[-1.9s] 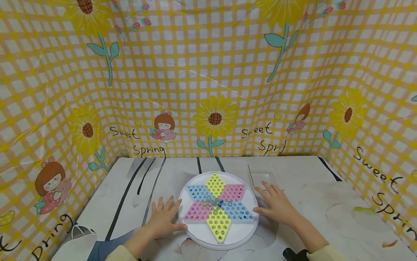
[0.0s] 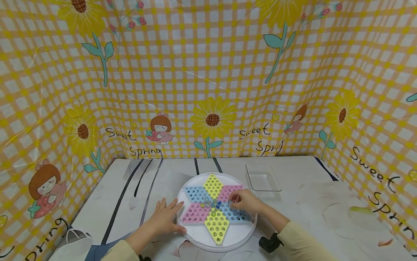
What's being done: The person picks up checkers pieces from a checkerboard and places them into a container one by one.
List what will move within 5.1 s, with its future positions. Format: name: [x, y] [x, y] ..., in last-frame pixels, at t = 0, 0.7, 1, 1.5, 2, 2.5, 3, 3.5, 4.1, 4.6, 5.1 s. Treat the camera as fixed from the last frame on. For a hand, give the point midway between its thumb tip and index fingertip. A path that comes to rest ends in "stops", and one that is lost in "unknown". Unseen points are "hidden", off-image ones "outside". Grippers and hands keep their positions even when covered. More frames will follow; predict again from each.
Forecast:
clear glass marble: [230, 202] [237, 187] [244, 178] [255, 169] [263, 169] [266, 171] hidden hidden hidden hidden hidden
right hand: [241, 202] [247, 188] [253, 179] [263, 169] [271, 168] [275, 169] [275, 169] [262, 170] [238, 186] [231, 198] [229, 203]

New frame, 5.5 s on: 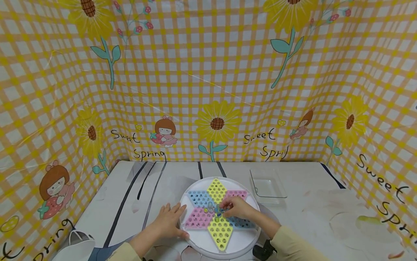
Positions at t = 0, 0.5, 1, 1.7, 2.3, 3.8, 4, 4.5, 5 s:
light blue glass marble: [222, 209] [222, 209] [223, 207] [236, 194] [249, 185] [273, 178] [275, 179] [278, 180] [260, 193]
right hand: [231, 210] [232, 211] [235, 207] [244, 194] [257, 185] [281, 178] [283, 178] [286, 180] [287, 180]

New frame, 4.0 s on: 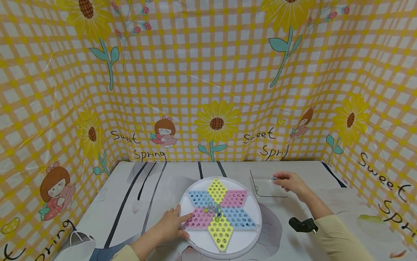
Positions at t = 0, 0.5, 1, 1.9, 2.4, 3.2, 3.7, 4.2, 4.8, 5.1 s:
light blue glass marble: [274, 178] [277, 180] [258, 193] stops
right hand: [283, 178] [286, 179] [287, 180] [263, 183] [249, 190] [232, 200] [230, 205] stops

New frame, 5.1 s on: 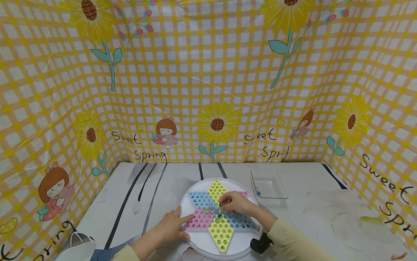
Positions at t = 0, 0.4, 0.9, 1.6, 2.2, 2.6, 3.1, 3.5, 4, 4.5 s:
dark green glass marble: [220, 204] [225, 199] [234, 190] [251, 181] [265, 182] [269, 183] hidden hidden hidden hidden
right hand: [231, 205] [235, 200] [244, 190] [260, 181] [274, 182] [278, 182] [279, 183] [277, 181] [252, 188] [233, 209]

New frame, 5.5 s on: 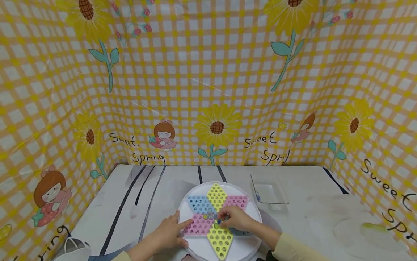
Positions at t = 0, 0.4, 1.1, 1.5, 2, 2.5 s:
dark blue glass marble: [219, 221] [222, 218] [225, 215] [232, 208] [243, 195] [257, 186]
right hand: [229, 221] [232, 218] [236, 215] [242, 208] [253, 195] [266, 187]

